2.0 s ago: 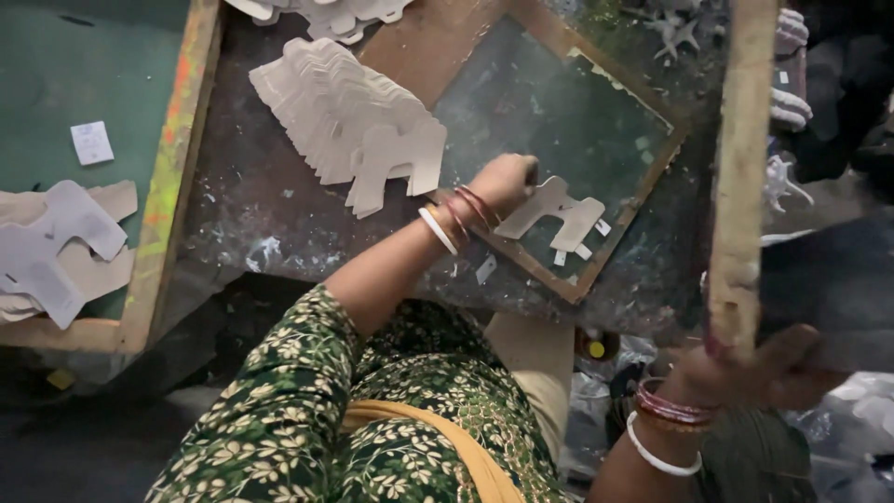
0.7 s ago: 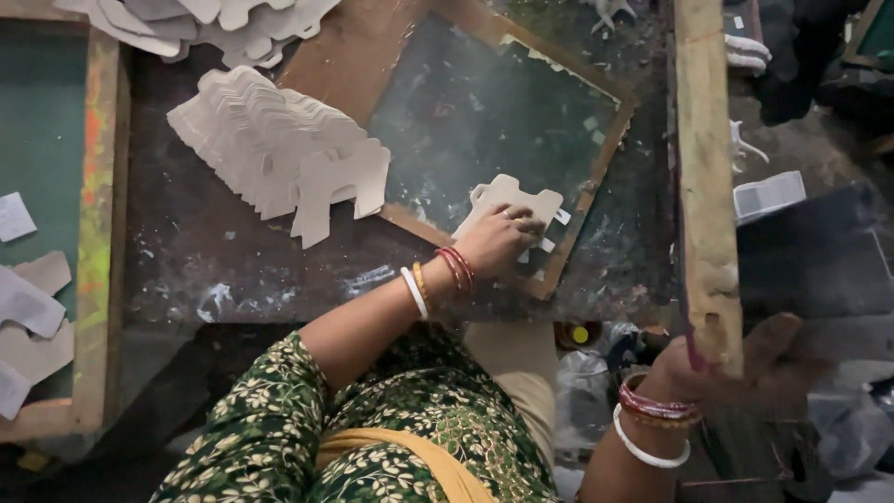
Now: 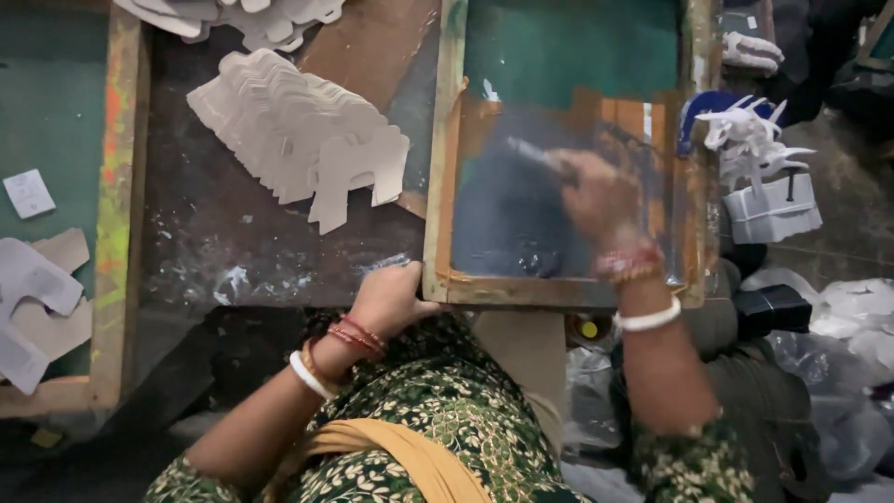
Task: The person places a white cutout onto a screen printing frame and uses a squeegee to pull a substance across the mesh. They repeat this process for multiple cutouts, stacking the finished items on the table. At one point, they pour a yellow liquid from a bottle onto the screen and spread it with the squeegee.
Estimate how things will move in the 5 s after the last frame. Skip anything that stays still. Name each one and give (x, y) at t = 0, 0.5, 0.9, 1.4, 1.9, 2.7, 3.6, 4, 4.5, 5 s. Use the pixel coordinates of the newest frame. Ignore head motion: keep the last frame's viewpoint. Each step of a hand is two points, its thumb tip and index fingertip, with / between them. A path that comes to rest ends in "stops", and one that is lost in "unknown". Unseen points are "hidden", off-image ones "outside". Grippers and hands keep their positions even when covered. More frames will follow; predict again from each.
wooden screen printing frame: (573, 140) (574, 150) (590, 144) (704, 147) (733, 146) (732, 187) (588, 150) (572, 139) stops
flat dark squeegee: (538, 156) (508, 270) (582, 248) (803, 274) (820, 281) (837, 296) (610, 237) (508, 255) (522, 187) (556, 249)
white H-shaped cutout: (360, 168) (360, 168) (360, 168) (360, 168) (354, 163) (517, 193) hidden hidden hidden hidden
left hand: (447, 307)/(421, 281) (435, 314)/(411, 287) (462, 319)/(459, 280) (486, 158)/(481, 151) (392, 191)/(390, 183) (529, 226)/(551, 216) (461, 267)/(458, 270) (439, 309)/(413, 278) (436, 315)/(410, 280) (446, 318)/(429, 278)
right hand: (553, 177)/(548, 162) (522, 293)/(498, 270) (596, 277)/(601, 254) (724, 309)/(790, 311) (764, 328)/(818, 324) (800, 343)/(834, 324) (639, 266)/(651, 247) (525, 258)/(526, 244) (536, 208)/(514, 192) (570, 288)/(560, 261)

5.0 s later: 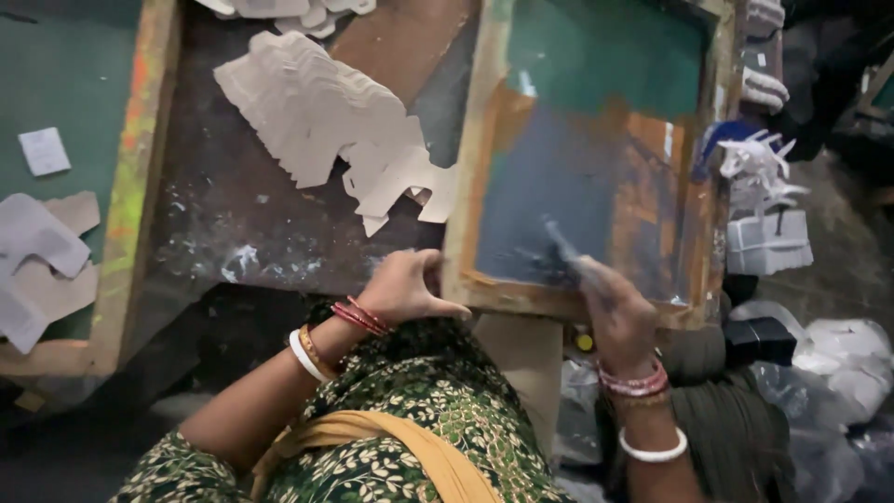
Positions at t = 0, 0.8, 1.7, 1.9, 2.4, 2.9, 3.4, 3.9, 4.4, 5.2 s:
wooden screen printing frame: (598, 147) (763, 178) (771, 196) (721, 178) (597, 149) (597, 154) (708, 172) (777, 185) (770, 199) (773, 191)
flat dark squeegee: (573, 254) (845, 294) (876, 296) (805, 279) (564, 162) (531, 284) (780, 300) (816, 306) (860, 313) (884, 301)
white H-shaped cutout: (411, 179) (411, 179) (540, 202) (541, 201) (545, 204) (549, 206) (554, 209) (421, 12) hidden hidden
white H-shaped cutout: hidden hidden (398, 160) (398, 160) (398, 160) (398, 160) (398, 160) (398, 160) (523, 186) (554, 185)
left hand: (460, 314)/(445, 273) (419, 148)/(415, 143) (550, 258)/(567, 235) (537, 284)/(551, 270) (449, 303)/(428, 269) (444, 306)/(423, 273) (522, 223)/(529, 203) (420, 118)/(414, 102) (534, 226)/(554, 217) (563, 225)/(575, 221)
right hand: (582, 294)/(576, 267) (763, 330)/(824, 340) (829, 348)/(866, 336) (780, 326)/(793, 303) (574, 183)/(570, 168) (553, 311)/(527, 280) (717, 317)/(763, 317) (797, 385)/(847, 358) (773, 375)/(837, 371) (779, 342)/(835, 352)

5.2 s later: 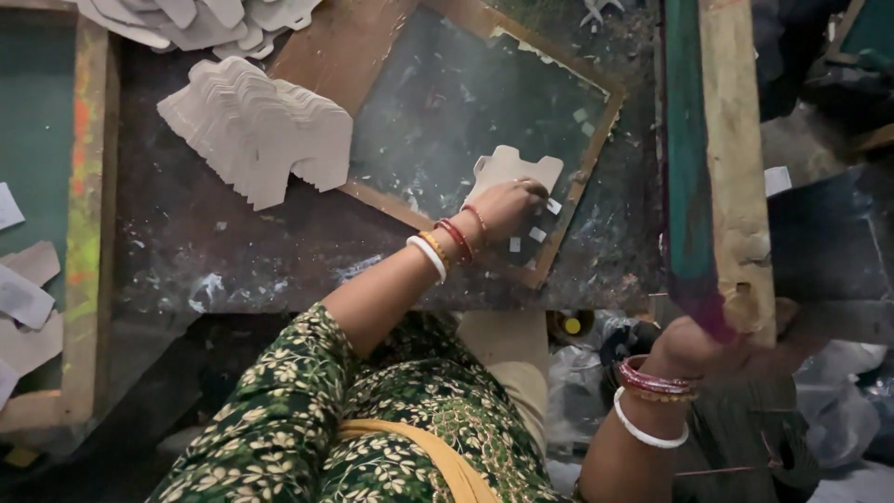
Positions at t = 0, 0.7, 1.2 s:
wooden screen printing frame: (712, 156) (622, 145) (540, 136)
flat dark squeegee: (831, 251) (692, 251) (544, 257)
white H-shaped cutout: (511, 179) (511, 198) hidden
left hand: (529, 216)/(540, 212) (508, 300)/(517, 294) (432, 309)/(400, 275)
right hand: (739, 306)/(791, 309) (681, 288)/(695, 269) (561, 267)/(561, 252)

